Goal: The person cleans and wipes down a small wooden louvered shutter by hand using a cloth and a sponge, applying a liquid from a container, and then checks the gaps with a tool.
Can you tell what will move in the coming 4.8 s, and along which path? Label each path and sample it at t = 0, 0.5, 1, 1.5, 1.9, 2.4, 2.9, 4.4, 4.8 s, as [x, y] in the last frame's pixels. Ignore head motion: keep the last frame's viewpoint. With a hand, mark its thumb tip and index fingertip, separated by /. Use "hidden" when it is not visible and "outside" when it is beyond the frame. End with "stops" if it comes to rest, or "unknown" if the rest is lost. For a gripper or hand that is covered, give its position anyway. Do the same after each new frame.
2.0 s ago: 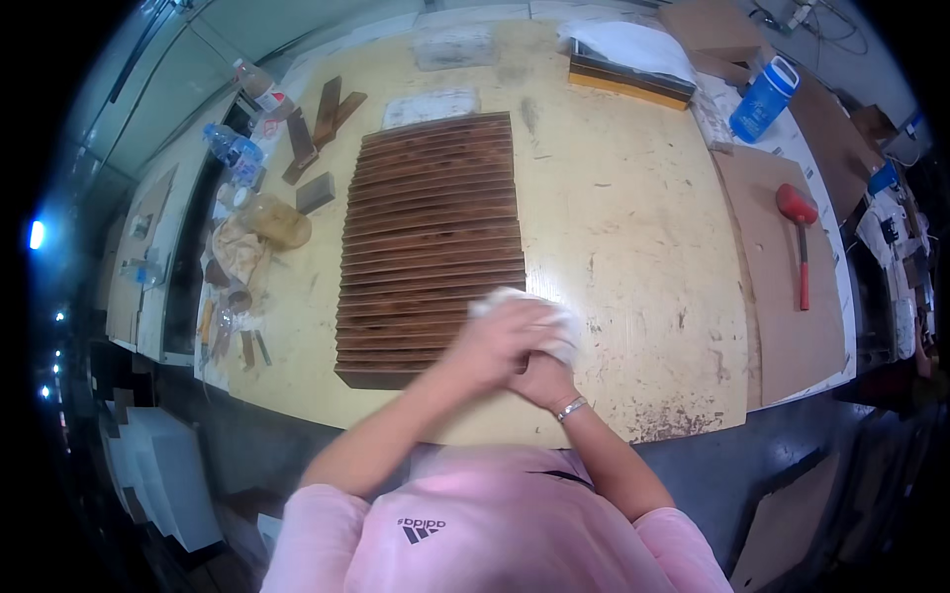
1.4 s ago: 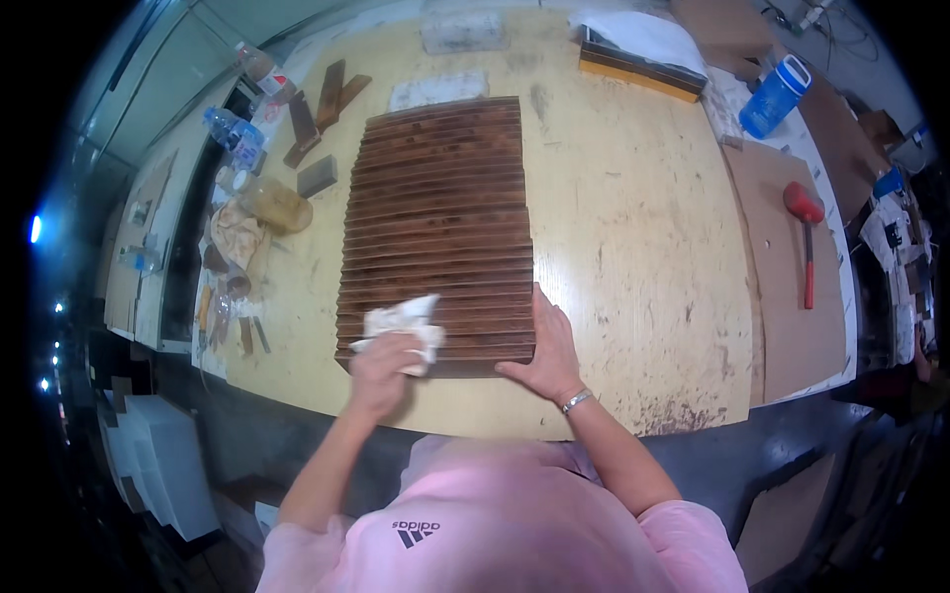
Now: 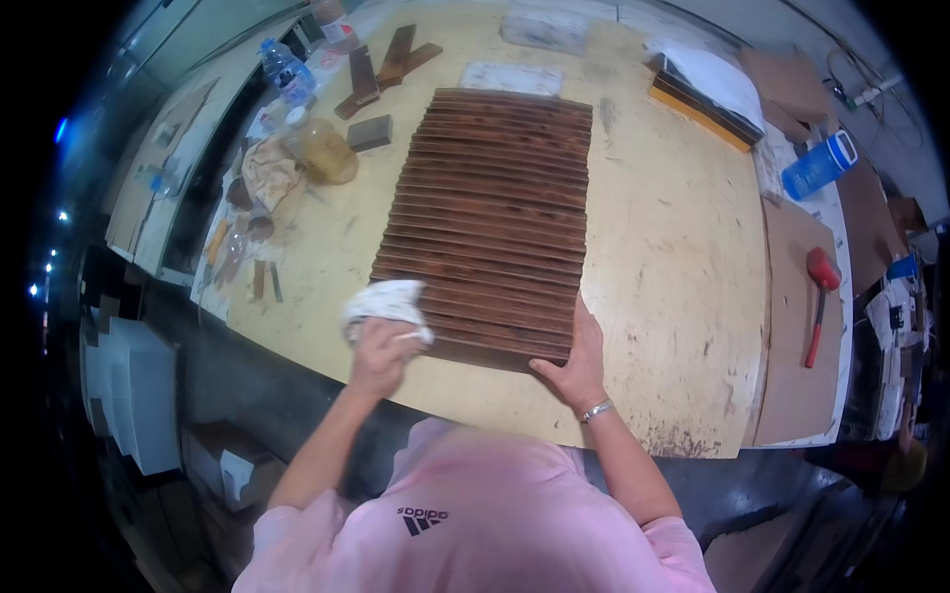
stained white cloth: [386, 311] [386, 324] [454, 324] [421, 308] [590, 357] [584, 289] [550, 272] [477, 234] [509, 239]
left hand: [413, 349]/[420, 346] [449, 352]/[461, 335] [540, 370]/[563, 356] [393, 265]/[401, 241] [603, 351]/[626, 337] [595, 282]/[619, 272] [541, 279]/[572, 269] [460, 248]/[488, 231] [499, 246]/[526, 227]
right hand: [532, 362]/[580, 292] [531, 362]/[576, 289] [534, 361]/[580, 292] [530, 366]/[576, 287] [533, 366]/[564, 318] [528, 376]/[562, 311] [527, 373]/[570, 299] [525, 288]/[578, 236] [527, 289]/[578, 236]

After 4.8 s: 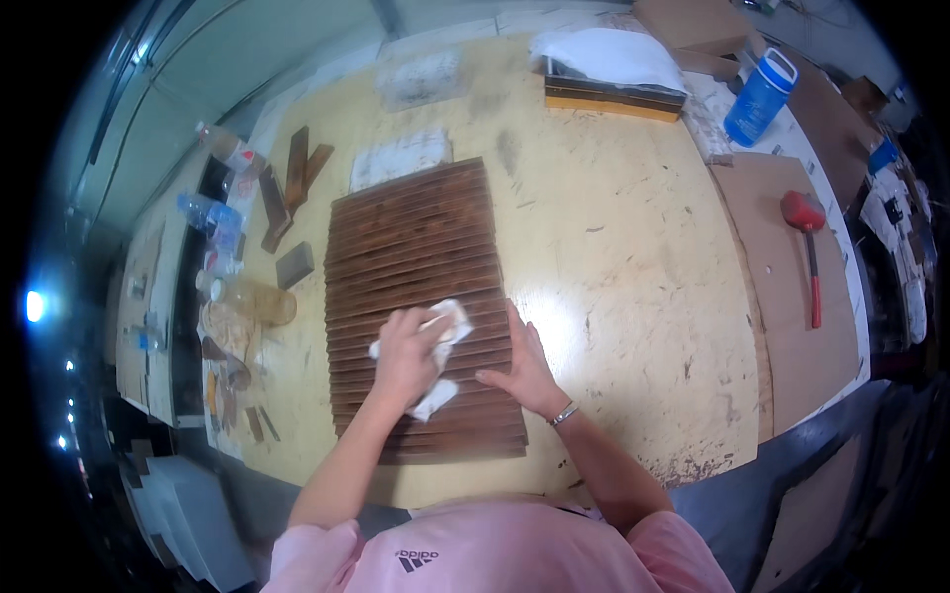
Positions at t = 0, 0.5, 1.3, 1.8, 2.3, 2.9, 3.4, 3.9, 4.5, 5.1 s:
stained white cloth: [430, 350] [370, 368] [420, 319] [316, 391] stops
small wooden-handled brush: [254, 424] [254, 424] [254, 424] [254, 424] [257, 430] [450, 302] [484, 278] [495, 294] [493, 296] [489, 299]
left hand: [433, 348]/[451, 322] [362, 348]/[373, 326] [448, 315]/[467, 304] [291, 394]/[288, 387] [264, 437]/[262, 440] [435, 318]/[440, 296] [456, 293]/[466, 271] [467, 306]/[479, 290] [467, 305]/[479, 290] [463, 316]/[472, 295]
right hand: [477, 378]/[512, 303] [468, 373]/[506, 298] [480, 337]/[515, 281] [495, 329]/[513, 274] [480, 334]/[508, 280] [474, 341]/[511, 289] stops

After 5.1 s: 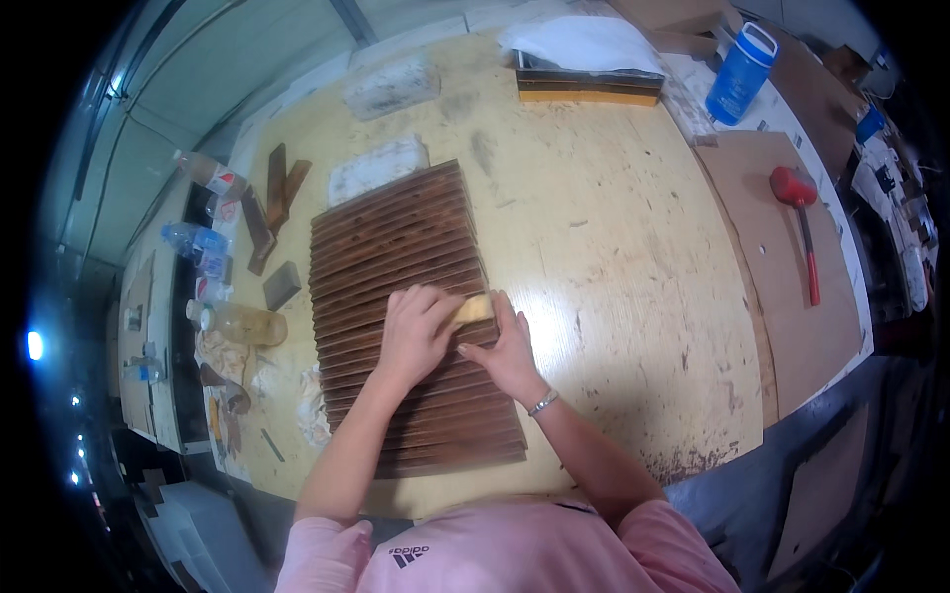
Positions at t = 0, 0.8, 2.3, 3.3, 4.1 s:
stained white cloth: [312, 406] [312, 406] [312, 406] [308, 361] [438, 326]
small wooden-handled brush: [472, 310] [286, 377] [290, 348] [250, 442] [250, 442]
left hand: [452, 324]/[459, 303] [295, 385]/[286, 373] [293, 357]/[289, 342] [309, 363]/[304, 337] [448, 335]/[469, 314]
right hand: [460, 351]/[494, 295] [475, 342]/[505, 289] [489, 341]/[507, 288] [484, 339]/[502, 291] [472, 348]/[493, 298]

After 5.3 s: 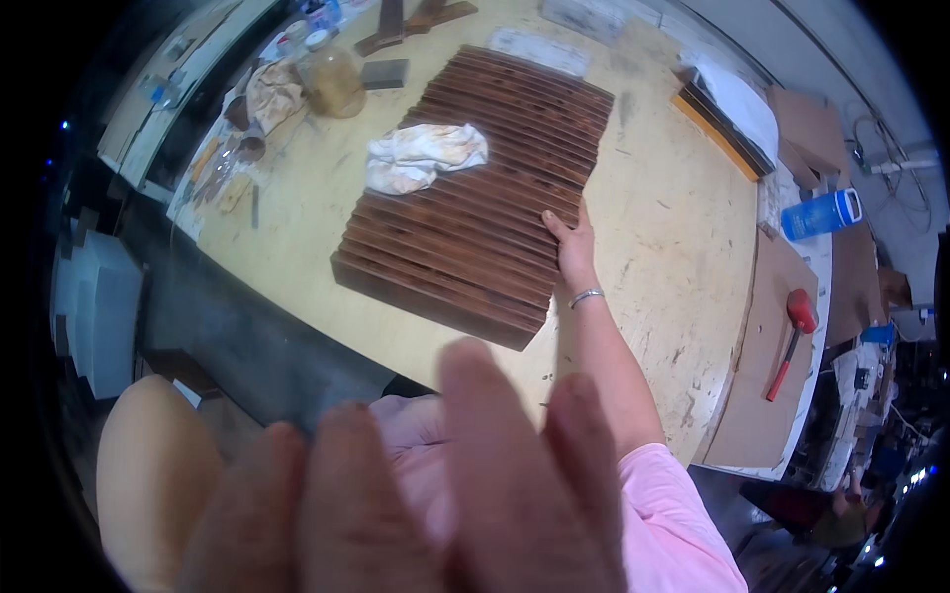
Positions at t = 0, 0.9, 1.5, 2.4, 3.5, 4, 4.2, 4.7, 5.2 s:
stained white cloth: [423, 154] [423, 154] [399, 123] [558, 120] [555, 91] [566, 87] [498, 63] [572, 89] [370, 135]
left hand: [530, 484]/[553, 449] [362, 181]/[379, 129] [401, 135]/[404, 124] [575, 151]/[596, 125] [572, 115]/[577, 108] [581, 115]/[588, 101] [523, 94]/[536, 81] [578, 123]/[599, 128] [373, 171]/[387, 149]
right hand: [549, 214]/[577, 192] [568, 217]/[594, 202] [582, 171]/[614, 169] [625, 136]/[627, 133] [617, 142]/[617, 131] [616, 146]/[616, 133] [615, 142]/[615, 130] [613, 147]/[614, 133] [631, 162]/[632, 147]

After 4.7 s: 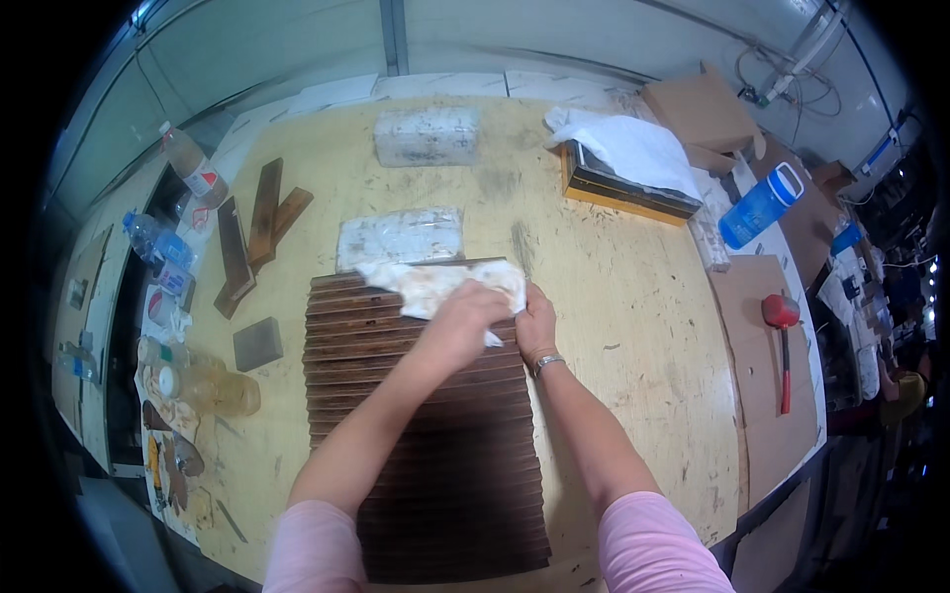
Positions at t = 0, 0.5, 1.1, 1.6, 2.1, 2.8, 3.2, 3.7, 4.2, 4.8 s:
stained white cloth: [445, 289] [282, 458] [270, 467] stops
small wooden-handled brush: [203, 501] [203, 501] [208, 498] [437, 321] [511, 298] [501, 279] [498, 256] [379, 265] [295, 319] [204, 477]
left hand: [472, 319]/[497, 313] [307, 476]/[305, 452] [206, 503]/[196, 496] [421, 336]/[425, 307] [493, 298]/[508, 283] [492, 291]/[496, 272] [490, 265]/[485, 249] [374, 278]/[366, 267] [300, 337]/[288, 323] [267, 478]/[251, 454]
right hand: [520, 299]/[512, 279] [544, 288]/[537, 269] [550, 291]/[540, 268] [523, 302]/[510, 277] [519, 303]/[507, 278] [522, 303]/[510, 278] [523, 304]/[512, 280] [526, 303]/[514, 280] [532, 304]/[519, 278] [537, 302]/[526, 273]

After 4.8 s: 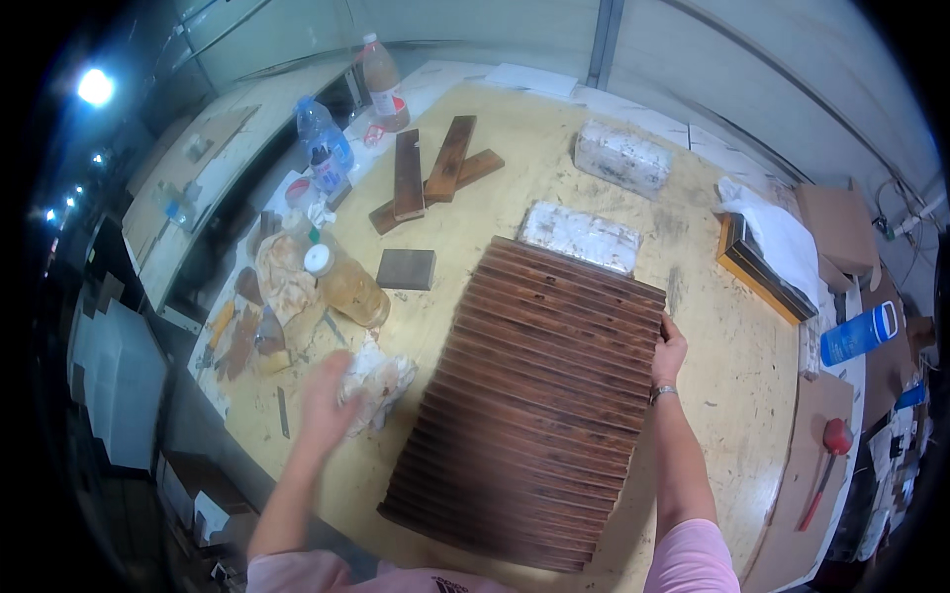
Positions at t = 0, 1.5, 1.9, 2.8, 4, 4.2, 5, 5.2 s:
stained white cloth: [374, 385] [619, 323] [612, 328] [500, 282] [601, 301] [526, 269] [579, 288] [592, 291]
left hand: [347, 394]/[345, 366] [603, 317]/[613, 293] [575, 304]/[593, 284] [453, 251]/[467, 245] [616, 315]/[630, 297] [533, 275]/[542, 274] [613, 287]/[613, 289] [632, 289]/[632, 291]
right hand: [657, 339]/[657, 310] [651, 331]/[648, 315] [634, 331]/[635, 313] [651, 327]/[652, 307] [651, 322]/[647, 309] [657, 304]/[654, 288] stops

